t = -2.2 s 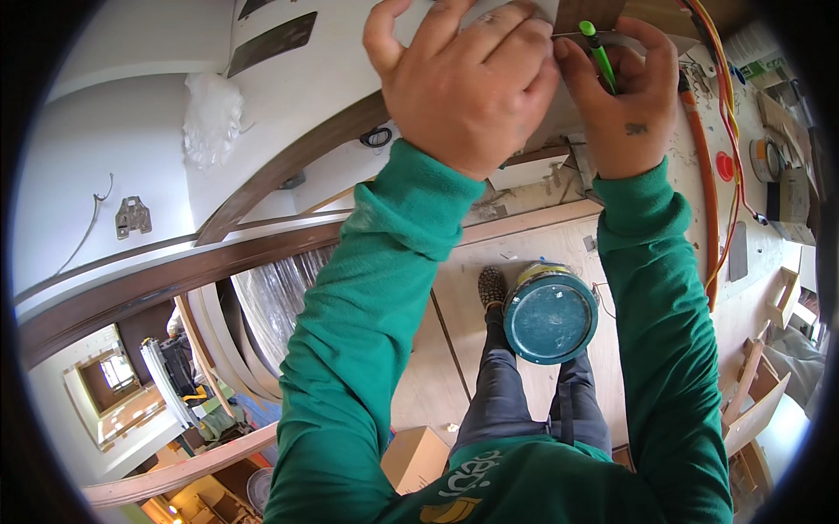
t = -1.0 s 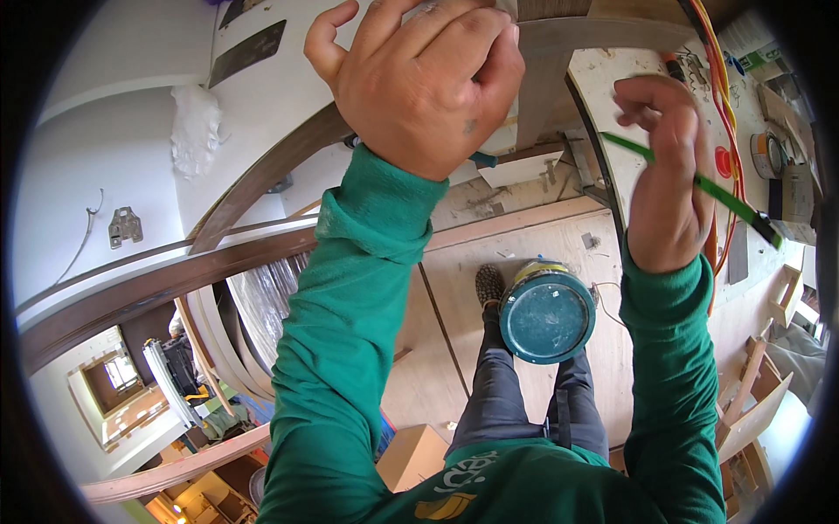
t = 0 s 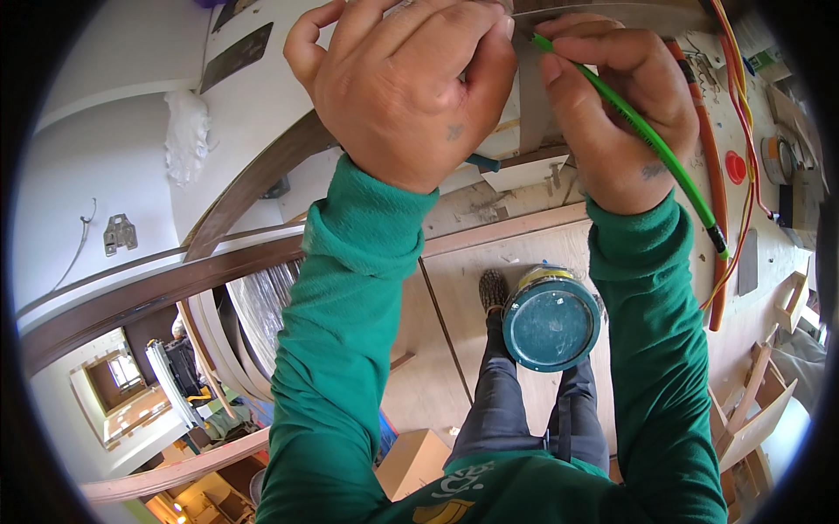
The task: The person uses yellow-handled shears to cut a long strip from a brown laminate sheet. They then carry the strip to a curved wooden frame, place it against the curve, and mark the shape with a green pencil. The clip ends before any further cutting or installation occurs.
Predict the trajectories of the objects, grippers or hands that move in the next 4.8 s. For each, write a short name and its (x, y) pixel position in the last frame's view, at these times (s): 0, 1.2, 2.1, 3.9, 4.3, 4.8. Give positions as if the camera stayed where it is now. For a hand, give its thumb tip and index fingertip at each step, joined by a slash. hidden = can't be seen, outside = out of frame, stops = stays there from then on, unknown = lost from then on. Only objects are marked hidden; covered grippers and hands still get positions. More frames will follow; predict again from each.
green pencil: (646, 131) (646, 118) (646, 119) (628, 139) stops
right hand: (550, 42)/(567, 33) (553, 55)/(569, 37) (550, 56)/(563, 39) (559, 73)/(562, 78) stops

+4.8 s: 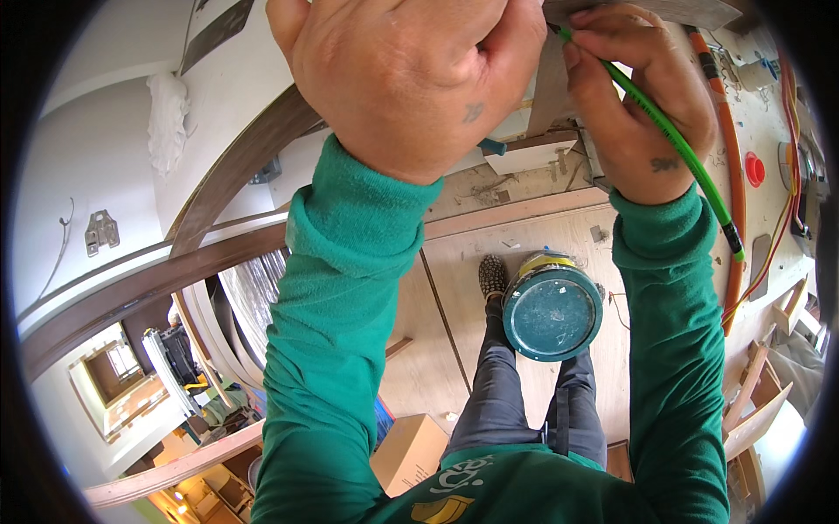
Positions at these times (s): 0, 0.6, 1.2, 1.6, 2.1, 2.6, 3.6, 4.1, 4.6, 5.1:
brown wood-grain laminate strip: (309, 100) (311, 102) (338, 81) (416, 92) outside outside outside outside (297, 515) (288, 509)
green pencil: (670, 131) (674, 133) (703, 311) (637, 455) (659, 431) (679, 390) (494, 452) (373, 473) (293, 469) (276, 458)
left hand: outside outside outside (497, 61)/(492, 48) outside outside outside outside (297, 519)/(300, 517) (291, 515)/(293, 513)
right hand: (588, 44)/(596, 52) (580, 42)/(595, 49) (643, 228)/(657, 218) (604, 418)/(607, 418) (639, 424)/(637, 427) (670, 385)/(672, 385) (488, 455)/(499, 450) (364, 475)/(382, 469) (298, 477)/(302, 473) (280, 464)/(285, 462)

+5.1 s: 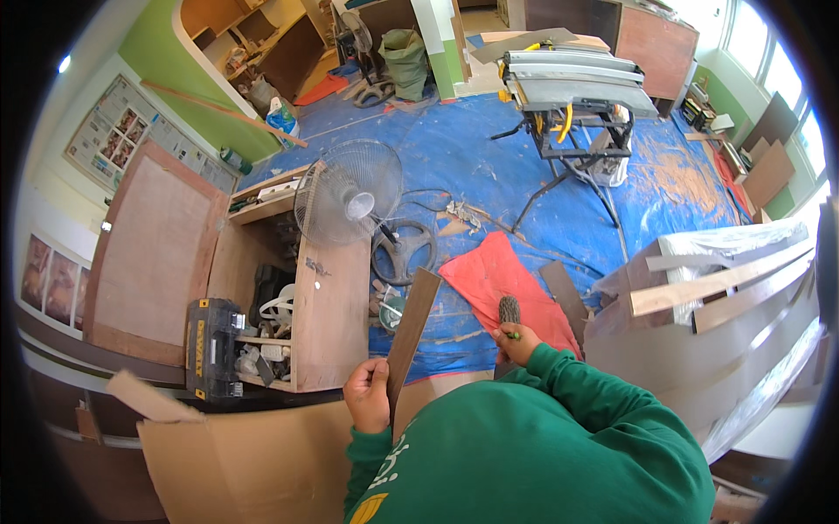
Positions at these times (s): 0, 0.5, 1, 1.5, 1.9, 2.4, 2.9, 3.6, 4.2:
brown wood-grain laminate strip: (400, 356) (449, 165) (480, 55) (477, 28) (474, 17) (487, 18) (486, 13) (492, 23) (494, 22)
green pencil: (513, 335) (561, 229) (585, 215) (589, 143) (581, 102) (517, 48) (490, 51) (486, 21) (496, 22)
left hand: (381, 361)/(385, 361) (431, 165)/(433, 169) (469, 54)/(472, 57) (473, 22)/(473, 25) (479, 13)/(478, 13) (491, 16)/(491, 16) (494, 14)/(495, 13) (497, 20)/(498, 21) (499, 19)/(500, 20)
right hand: (494, 335)/(496, 344) (549, 225)/(552, 233) (574, 208)/(579, 217) (586, 133)/(582, 140) (582, 91)/(579, 98) (529, 44)/(531, 54) (504, 48)/(504, 55) (501, 24)/(501, 31) (508, 26)/(504, 30)

